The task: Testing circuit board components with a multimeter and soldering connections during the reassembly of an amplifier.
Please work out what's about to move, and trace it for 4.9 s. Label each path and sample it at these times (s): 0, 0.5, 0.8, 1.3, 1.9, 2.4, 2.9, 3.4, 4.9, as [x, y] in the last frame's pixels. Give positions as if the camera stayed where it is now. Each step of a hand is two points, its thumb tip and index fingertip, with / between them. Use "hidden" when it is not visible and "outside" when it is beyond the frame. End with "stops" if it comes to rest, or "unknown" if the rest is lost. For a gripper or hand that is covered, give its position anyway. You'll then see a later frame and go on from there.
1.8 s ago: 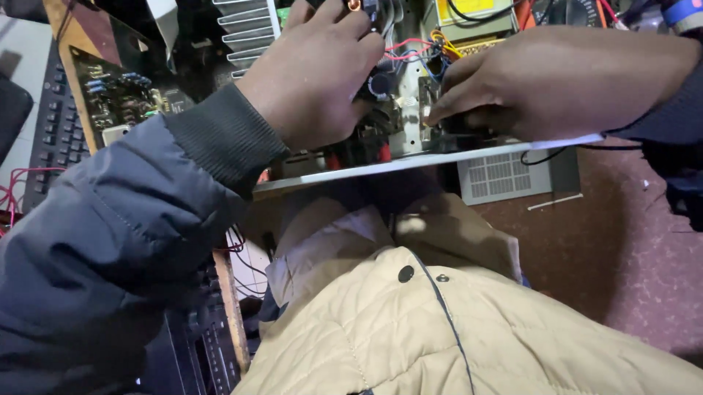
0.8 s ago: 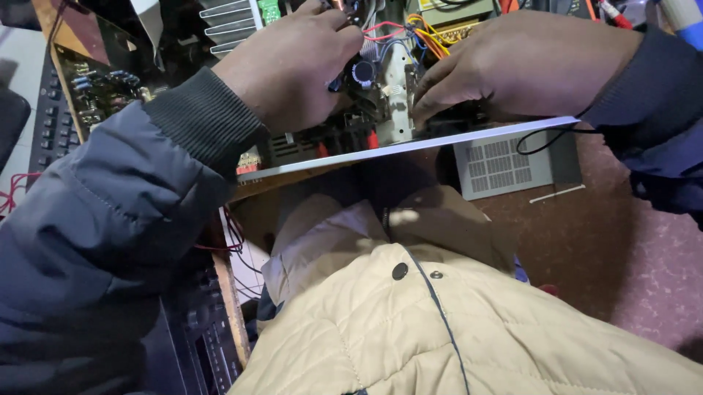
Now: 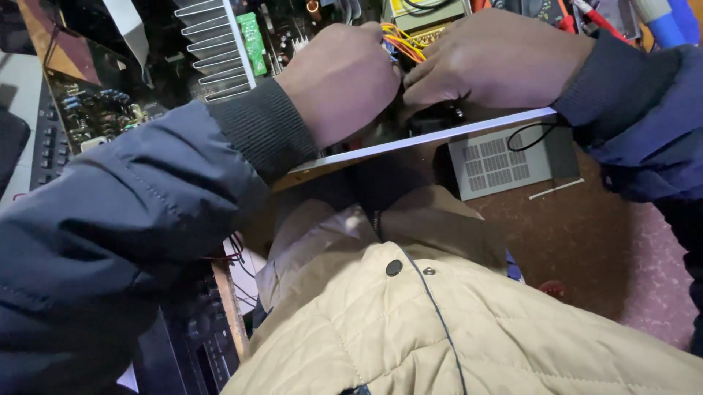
left hand: [375, 83]/[365, 94] [380, 88]/[372, 103] [387, 90]/[376, 97] [380, 91]/[378, 92] [394, 102]/[385, 93] [373, 95]/[392, 94] [379, 84]/[399, 88] [385, 93]/[386, 99] [237, 5]/[227, 23]
right hand: [454, 92]/[449, 100] [486, 62]/[417, 70] [510, 92]/[485, 50] [482, 78]/[474, 46] [466, 84]/[468, 41] [465, 77]/[469, 45] [457, 72]/[472, 39] [482, 83]/[469, 58] [362, 89]/[353, 60]

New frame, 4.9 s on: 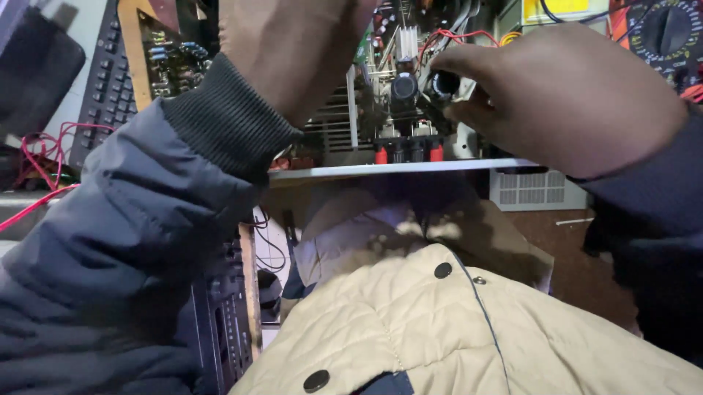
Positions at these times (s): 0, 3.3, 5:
left hand: outside/[339, 6] [279, 177]/[241, 203] outside
right hand: [463, 107]/[460, 71] [478, 74]/[460, 51] [528, 75]/[506, 64]

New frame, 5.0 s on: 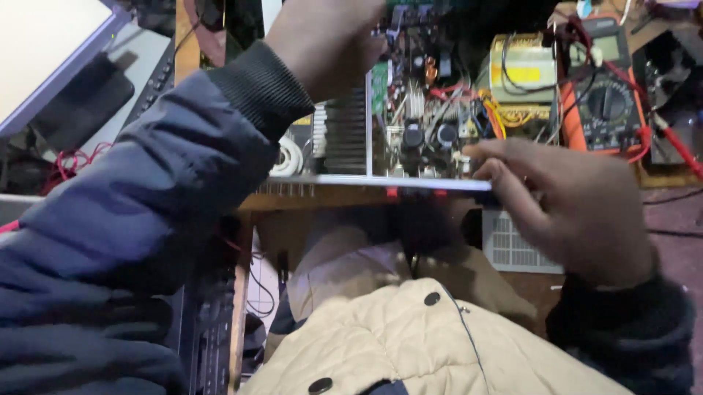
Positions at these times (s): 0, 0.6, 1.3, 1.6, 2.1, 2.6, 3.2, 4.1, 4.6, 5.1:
open amplifier chassis: [384, 77] [384, 77] [384, 77] [384, 77] [384, 77] [384, 77] [384, 77] [384, 77] [384, 77] [383, 100]
left hand: [377, 29]/[380, 5] [399, 20]/[369, 38] [405, 21]/[376, 35] [411, 25]/outside [382, 37]/[391, 54] [389, 48]/[392, 59] [406, 40]/[396, 62] [368, 84]/[394, 93] [382, 216]/[369, 206] [310, 201]/[306, 181]
right hand: [489, 162]/[475, 152] [527, 150]/[500, 134] [523, 142]/[500, 130] [526, 144]/[502, 127] [523, 147]/[502, 129] [517, 157]/[502, 131] [526, 155]/[507, 135] [528, 154]/[507, 130] [519, 155]/[499, 145] [498, 187]/[503, 161]

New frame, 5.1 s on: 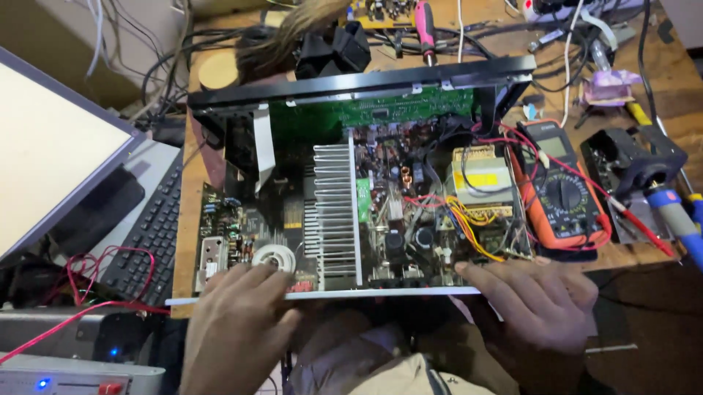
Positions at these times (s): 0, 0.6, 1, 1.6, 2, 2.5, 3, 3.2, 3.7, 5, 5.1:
left hand: [294, 311]/[290, 291] [282, 296]/[269, 310] [302, 289]/[287, 278] [308, 307]/[289, 271] [314, 299]/[287, 270] [311, 303]/[286, 273] [286, 272]/[288, 257] [327, 256]/[323, 210] [344, 251]/[328, 226] [337, 247]/[319, 237] [337, 248]/[319, 234]
right hand: [459, 295]/[462, 267] [475, 281]/[463, 263] [459, 292]/[464, 268] [552, 279]/[548, 267] [530, 277]/[527, 272] [519, 269]/[509, 263] [534, 279]/[505, 252] [502, 261]/[490, 238] [563, 220]/[559, 207] [636, 255]/[633, 239] [630, 258]/[623, 240]

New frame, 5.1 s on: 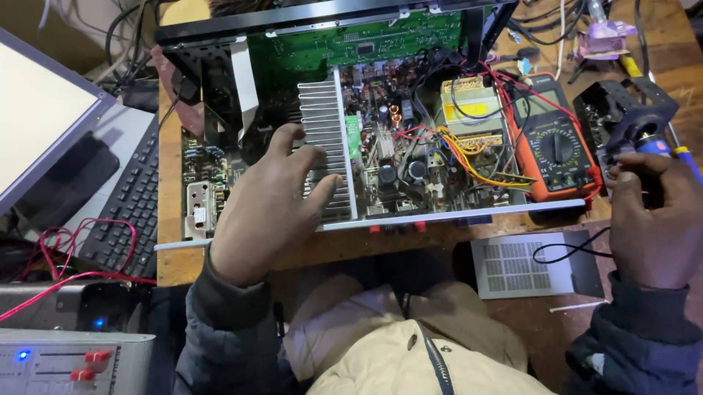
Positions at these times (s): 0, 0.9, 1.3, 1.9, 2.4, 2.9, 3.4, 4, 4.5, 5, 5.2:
blue and grey soldering iron: [657, 149] [657, 149] [685, 151] outside [607, 141] [399, 100] [278, 65] [272, 71] [280, 75] [278, 78] [273, 76]
left hand: [337, 179]/[317, 169] [339, 181]/[324, 159] [342, 177]/[327, 152] [345, 176]/[330, 152] [343, 179]/[328, 161] [338, 174]/[324, 152] [338, 173]/[320, 161] [338, 174]/[318, 168] stops
right hand: [628, 177]/[621, 161] [633, 188]/[635, 172] [684, 166]/[643, 161] [699, 178]/[685, 161] unknown

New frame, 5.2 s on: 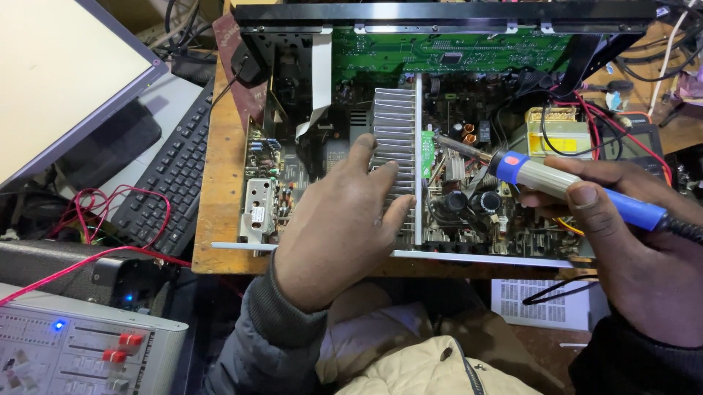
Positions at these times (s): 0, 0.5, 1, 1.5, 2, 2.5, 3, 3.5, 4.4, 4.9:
blue and grey soldering iron: [546, 179] [537, 191] [525, 202] [521, 208] [530, 199] [536, 201] [532, 200] [533, 201] [547, 179] [554, 170]
left hand: [409, 201]/[386, 189] [409, 201]/[386, 189] [407, 203]/[384, 189] [407, 203]/[389, 176] [408, 202]/[392, 174] [408, 203]/[391, 181] [407, 203]/[392, 173] [409, 201]/[394, 175] [152, 212]/[159, 190] [288, 198]/[301, 191]
right hand: [575, 181]/[553, 157] [558, 197]/[539, 170] [538, 221]/[526, 188] [531, 231]/[520, 192] [551, 210]/[534, 187] [554, 209]/[536, 187] [551, 214]/[531, 184] [541, 210]/[529, 188] unknown

